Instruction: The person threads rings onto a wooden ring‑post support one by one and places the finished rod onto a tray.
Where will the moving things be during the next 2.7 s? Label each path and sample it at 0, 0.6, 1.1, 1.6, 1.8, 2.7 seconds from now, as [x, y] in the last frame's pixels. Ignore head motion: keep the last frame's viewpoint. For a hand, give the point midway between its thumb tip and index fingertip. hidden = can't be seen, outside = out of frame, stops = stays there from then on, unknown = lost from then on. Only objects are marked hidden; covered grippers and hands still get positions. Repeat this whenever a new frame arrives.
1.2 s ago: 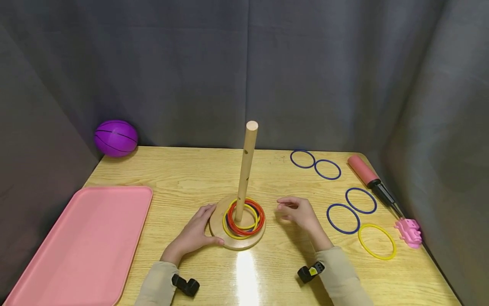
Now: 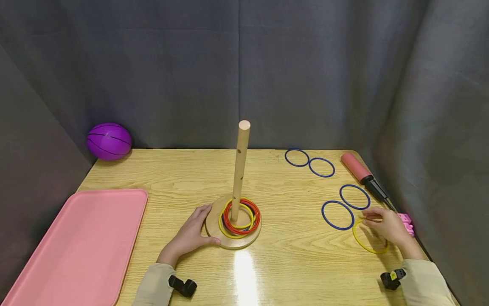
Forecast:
yellow plastic ring: [371, 235] [363, 246] [348, 243] [308, 214] [294, 202] [254, 136]
right hand: [356, 215] [359, 227] [346, 224] [312, 196] [301, 186] [276, 134]

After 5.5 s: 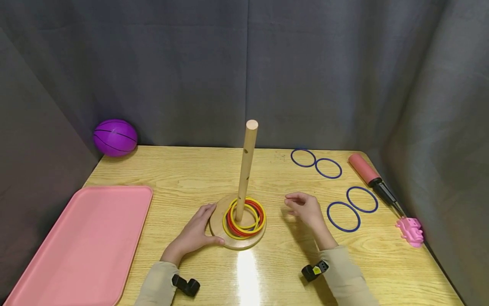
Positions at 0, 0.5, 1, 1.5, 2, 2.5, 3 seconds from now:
blue plastic ring: [344, 217] [344, 217] [344, 217] [332, 221] [319, 212] [302, 186] [286, 167]
right hand: [285, 196] [320, 192] [337, 202] [334, 207] [325, 199] [312, 176] [298, 158]

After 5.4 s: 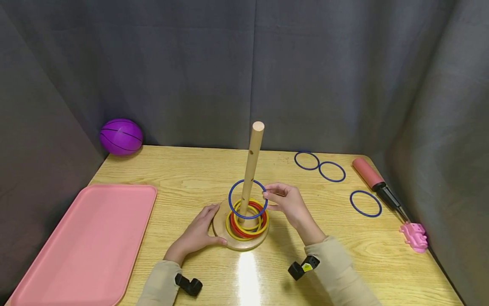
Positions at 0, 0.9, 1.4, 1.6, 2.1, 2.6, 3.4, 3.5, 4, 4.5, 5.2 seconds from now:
blue plastic ring: [248, 199] [251, 219] stops
blue plastic ring: [366, 203] [366, 203] [366, 203] [366, 203] [366, 203] [366, 203] [367, 203] [367, 203] [366, 203] [357, 203] [346, 205]
right hand: [264, 190] [262, 203] [273, 200] [287, 197] [322, 191] [350, 192] [364, 202] [364, 202] [364, 203] [355, 203] [348, 198]

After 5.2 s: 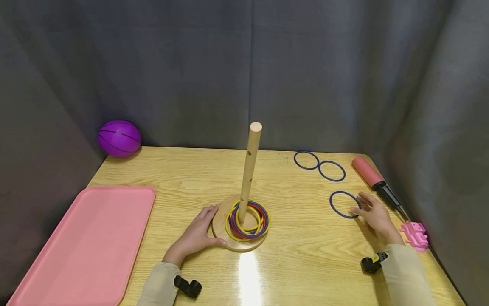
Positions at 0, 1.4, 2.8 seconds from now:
blue plastic ring: [345, 205] [312, 179] [261, 151]
right hand: [348, 197] [322, 171] [284, 149]

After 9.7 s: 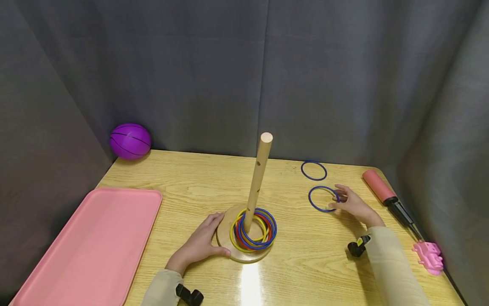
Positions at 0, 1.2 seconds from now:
blue plastic ring: [324, 199] [302, 165]
right hand: [327, 192] [316, 159]

